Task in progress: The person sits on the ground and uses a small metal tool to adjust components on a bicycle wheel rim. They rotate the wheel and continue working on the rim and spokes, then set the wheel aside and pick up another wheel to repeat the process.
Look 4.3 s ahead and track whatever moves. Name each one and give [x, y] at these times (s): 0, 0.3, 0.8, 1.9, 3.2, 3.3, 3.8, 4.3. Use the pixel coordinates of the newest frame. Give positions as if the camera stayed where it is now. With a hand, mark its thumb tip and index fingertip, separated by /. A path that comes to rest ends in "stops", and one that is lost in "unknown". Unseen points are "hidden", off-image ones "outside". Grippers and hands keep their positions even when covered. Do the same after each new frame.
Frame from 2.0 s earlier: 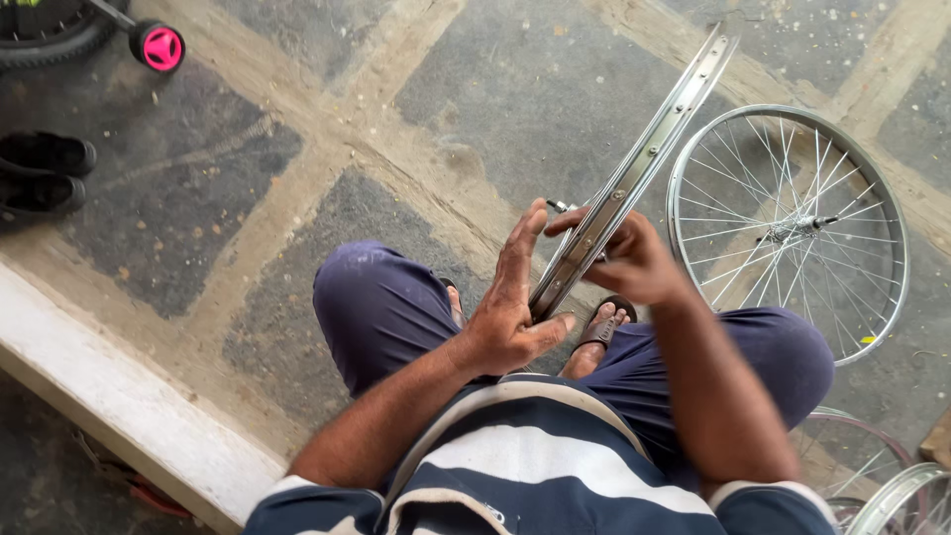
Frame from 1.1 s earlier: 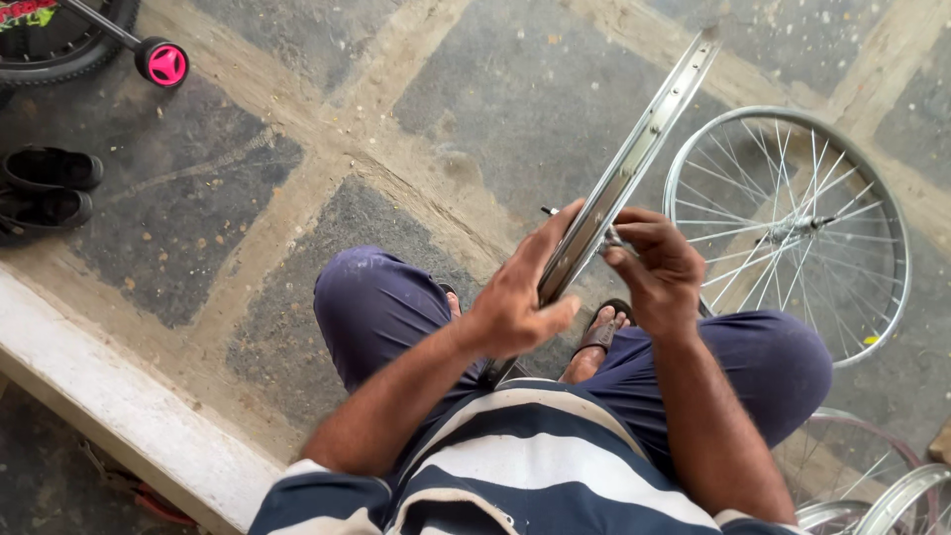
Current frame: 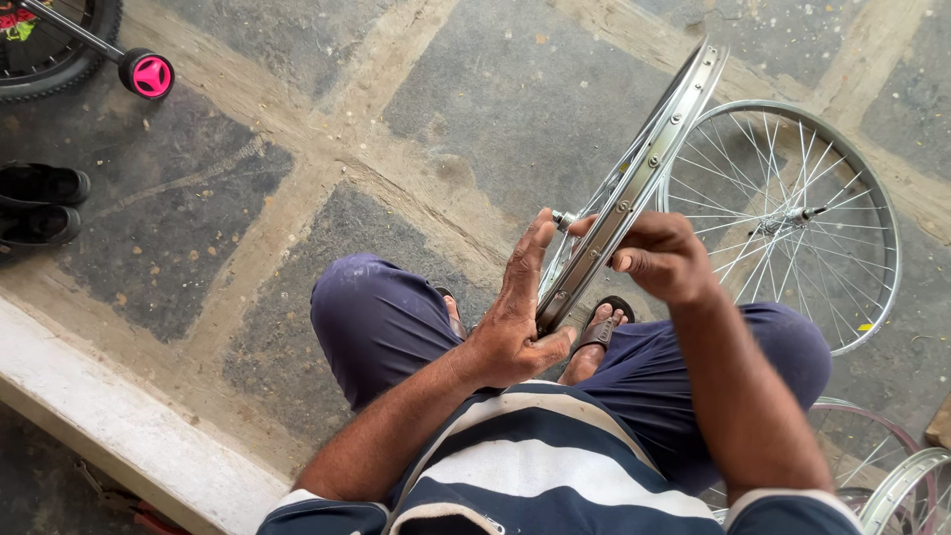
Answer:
silver spoked bicycle wheel: [618, 211] [608, 214] [606, 208] [597, 199] [582, 203] [585, 201] [582, 213] [591, 201]
small metal spoke wrench: hidden hidden hidden hidden [601, 223] [602, 218] [569, 237] [592, 249]
left hand: [568, 332]/[542, 226] [565, 328]/[529, 221] [576, 330]/[535, 221] [569, 317]/[531, 217] [544, 304]/[520, 213] [543, 307]/[517, 220] [550, 315]/[530, 217] [561, 317]/[536, 218]
right hand: [617, 258]/[587, 226] [584, 274]/[570, 238] [557, 241]/[553, 209] [603, 245]/[589, 229] [577, 237]/[603, 218] [575, 238]/[601, 217] [566, 245]/[563, 221] [564, 233]/[583, 233]

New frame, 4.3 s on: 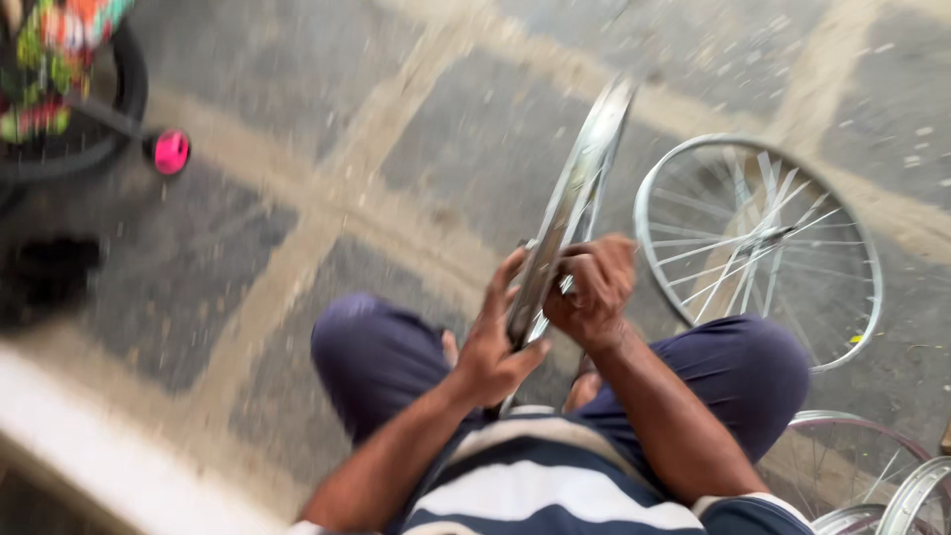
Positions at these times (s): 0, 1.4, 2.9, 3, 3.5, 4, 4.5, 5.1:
left hand: [541, 349]/[514, 258] [547, 352]/[515, 257] [545, 354]/[509, 258] [546, 353]/[510, 259] [575, 286]/[541, 186] [539, 337]/[532, 243] [547, 345]/[518, 242] [554, 344]/[518, 242]
right hand: [540, 271]/[556, 269] [548, 257]/[574, 266] [564, 298]/[548, 255] [546, 303]/[548, 260] [568, 286]/[559, 281] [573, 274]/[562, 259] [567, 298]/[550, 246] [586, 284]/[579, 267]

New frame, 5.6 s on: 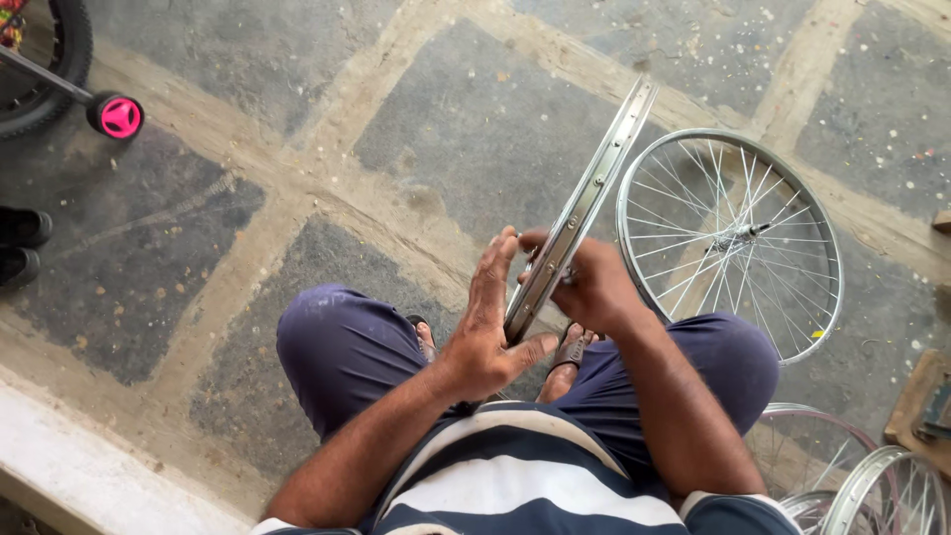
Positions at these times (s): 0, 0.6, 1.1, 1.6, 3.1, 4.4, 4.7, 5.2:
left hand: [550, 342]/[505, 243] [545, 345]/[497, 243] [553, 350]/[515, 244] [554, 346]/[512, 246] [554, 342]/[507, 244] [572, 295]/[543, 191] [538, 340]/[522, 243] [539, 351]/[512, 269]
right hand: [530, 280]/[540, 241] [526, 267]/[545, 241] [591, 287]/[563, 256] [541, 290]/[544, 256] [565, 277]/[566, 257] [565, 275]/[557, 257] [587, 278]/[587, 260] [568, 277]/[539, 245]

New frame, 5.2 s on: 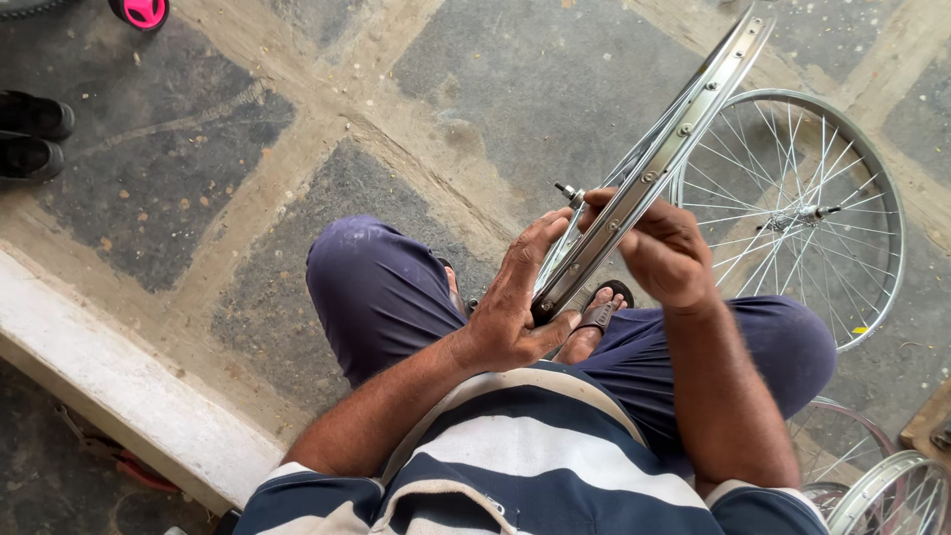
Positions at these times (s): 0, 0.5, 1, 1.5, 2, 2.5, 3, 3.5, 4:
silver spoked bicycle wheel: [627, 196] [626, 200] [619, 207] [610, 207] [625, 191] [628, 191] [616, 193] [630, 202] [629, 200]
left hand: [573, 314]/[559, 223] [567, 320]/[558, 219] [569, 321]/[549, 221] [562, 320]/[551, 219] [578, 316]/[554, 217] [578, 317]/[559, 215] [627, 242]/[615, 112] [585, 299]/[592, 205] [591, 302]/[574, 200]
right hand: [621, 239]/[592, 200] [579, 218]/[629, 227] [615, 232]/[584, 201] [591, 217]/[623, 204] [617, 235]/[595, 198] [588, 236]/[602, 202] [631, 240]/[623, 216] [647, 223]/[636, 200] [592, 223]/[626, 204]

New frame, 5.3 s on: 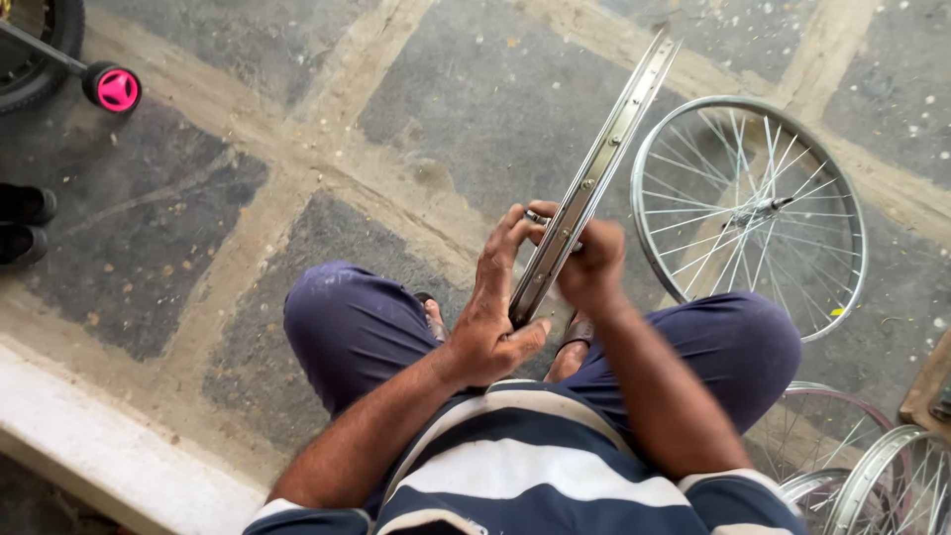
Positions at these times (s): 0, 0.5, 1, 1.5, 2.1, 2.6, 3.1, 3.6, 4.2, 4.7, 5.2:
small metal spoke wrench: hidden [598, 245] [597, 251] [596, 257] [627, 242] [612, 244] [597, 247] [593, 225] [594, 263] stops
left hand: [541, 329]/[519, 224] [540, 327]/[516, 224] [553, 326]/[523, 222] [547, 325]/[522, 224] [570, 329]/[538, 222] [547, 332]/[517, 229] [556, 326]/[524, 215] [543, 304]/[544, 195] [541, 336]/[516, 227] stops
right hand: [530, 236]/[536, 204] [545, 228]/[583, 220] [602, 234]/[586, 208] [559, 231]/[593, 244] [568, 233]/[613, 218] [592, 241]/[565, 216] [556, 256]/[582, 231] [599, 250]/[596, 234] [538, 242]/[587, 234] [577, 251]/[552, 224] [552, 259]/[574, 245]

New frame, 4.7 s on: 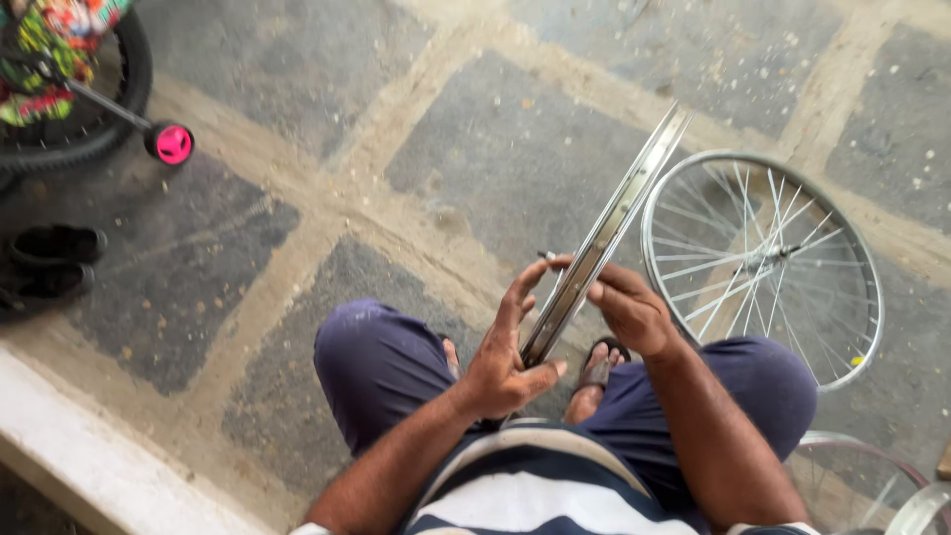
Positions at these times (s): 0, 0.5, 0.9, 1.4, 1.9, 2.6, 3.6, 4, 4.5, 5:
small metal spoke wrench: [602, 302] [599, 302] [600, 296] [601, 287] [601, 279] hidden hidden hidden hidden hidden
left hand: [556, 369]/[532, 266] [556, 367]/[532, 268] [557, 366]/[533, 264] [557, 364]/[535, 263] [566, 346]/[540, 249] [553, 371]/[543, 276] [559, 360]/[539, 276] [576, 361]/[555, 282] [575, 362]/[539, 268] [574, 361]/[537, 270]
right hand: [589, 291]/[565, 265] [565, 299]/[586, 286] [580, 303]/[569, 269] [584, 292]/[573, 272] [570, 285]/[583, 265] [604, 301]/[590, 285] [561, 314]/[554, 277] [566, 300]/[547, 267] [594, 313]/[569, 280] [575, 290]/[583, 276]

